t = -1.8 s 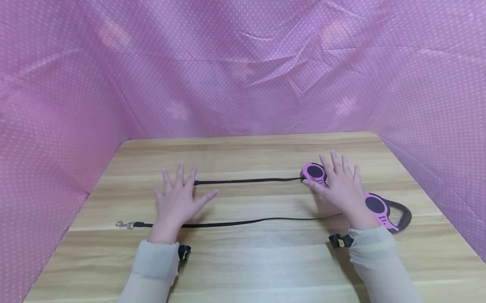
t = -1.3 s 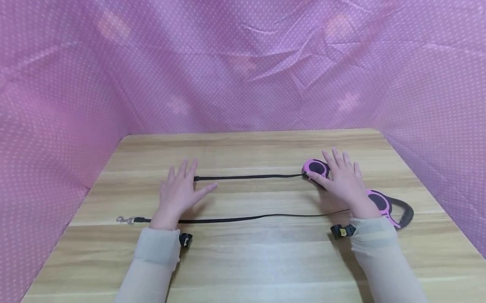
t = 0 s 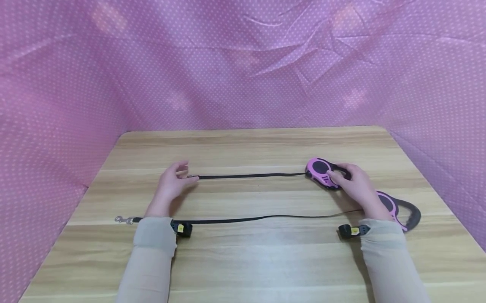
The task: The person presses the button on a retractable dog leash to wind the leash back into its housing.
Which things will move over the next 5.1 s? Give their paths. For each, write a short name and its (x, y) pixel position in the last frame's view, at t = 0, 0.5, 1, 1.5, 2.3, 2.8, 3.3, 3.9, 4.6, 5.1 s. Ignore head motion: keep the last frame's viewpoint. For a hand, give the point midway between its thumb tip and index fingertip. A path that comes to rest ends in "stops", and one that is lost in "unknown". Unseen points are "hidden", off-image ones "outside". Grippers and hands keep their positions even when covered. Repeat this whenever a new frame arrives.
pink and black retractable leash: (324, 173) (324, 172) (325, 173) (325, 173) (324, 173) (324, 172) (325, 168) (327, 165) (331, 162) (331, 164)
left hand: (189, 169) (185, 176) (185, 178) (185, 180) (185, 186) (184, 183) (185, 175) (180, 164) (170, 157) (171, 157)
right hand: (329, 168) (332, 169) (333, 171) (331, 174) (320, 187) (319, 190) (323, 182) (327, 177) (334, 179) (335, 179)

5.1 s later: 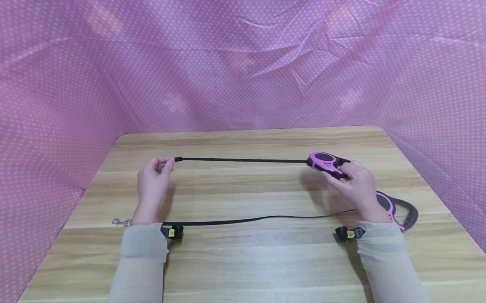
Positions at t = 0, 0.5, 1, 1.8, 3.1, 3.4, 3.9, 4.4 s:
pink and black retractable leash: (327, 163) (327, 162) (325, 162) (323, 160) (320, 161) stops
left hand: (168, 159) (170, 159) (172, 160) (177, 161) (186, 166) (187, 166) (192, 167) (194, 167)
right hand: (332, 179) (330, 178) (328, 178) (324, 178) (321, 178) stops

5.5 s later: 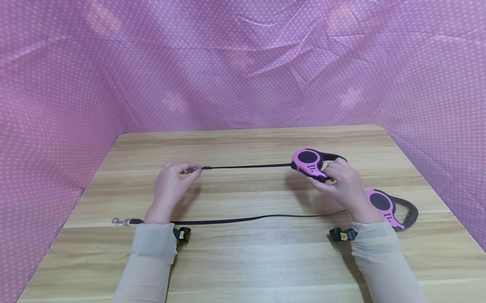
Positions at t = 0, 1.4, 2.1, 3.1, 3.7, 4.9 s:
pink and black retractable leash: (312, 162) (303, 162) (300, 166) (295, 167) stops
left hand: (198, 168) (202, 169) (208, 171) (214, 173) (217, 175) (221, 177)
right hand: (314, 179) (306, 181) (303, 182) (299, 183) stops

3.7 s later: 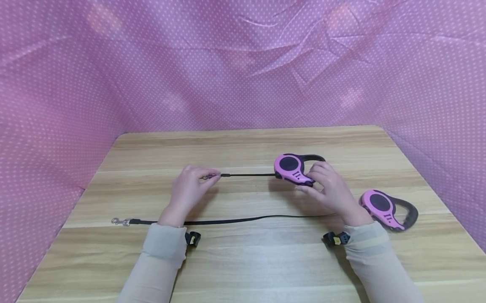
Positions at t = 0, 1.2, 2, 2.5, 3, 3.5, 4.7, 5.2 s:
pink and black retractable leash: (294, 168) (293, 169) (289, 170) (285, 172) (282, 173) (279, 174) (275, 177) (275, 177)
left hand: (217, 175) (221, 177) (226, 179) (229, 181) (232, 182) (234, 183) (240, 187) (240, 187)
right hand: (298, 185) (297, 186) (293, 186) (288, 188) (285, 189) (283, 191) (278, 196) (278, 196)

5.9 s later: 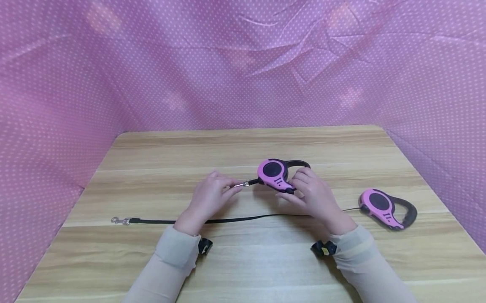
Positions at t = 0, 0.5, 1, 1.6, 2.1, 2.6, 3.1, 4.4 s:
left hand: (239, 187) (237, 183) (236, 187) (235, 187) (234, 191) (231, 191) (225, 191) (198, 201)
right hand: (279, 191) (279, 189) (277, 187) (275, 185) (276, 192) (283, 191) (283, 188) (315, 196)

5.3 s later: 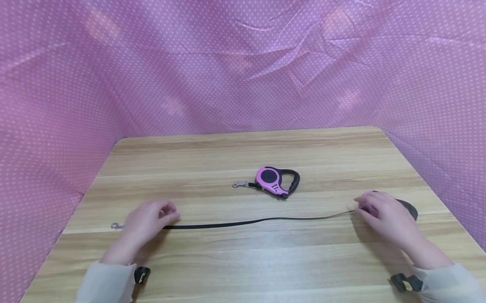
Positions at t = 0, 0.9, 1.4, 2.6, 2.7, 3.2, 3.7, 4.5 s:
pink and black retractable leash: (395, 204) (384, 209) (385, 211) (387, 211) (387, 211) (392, 211) (385, 211) (384, 202)
left hand: (175, 214) (145, 222) (128, 225) (129, 220) (129, 218) (129, 213) (134, 210) (136, 206)
right hand: (352, 206) (380, 214) (390, 221) (384, 231) (384, 230) (391, 230) (388, 228) (385, 218)

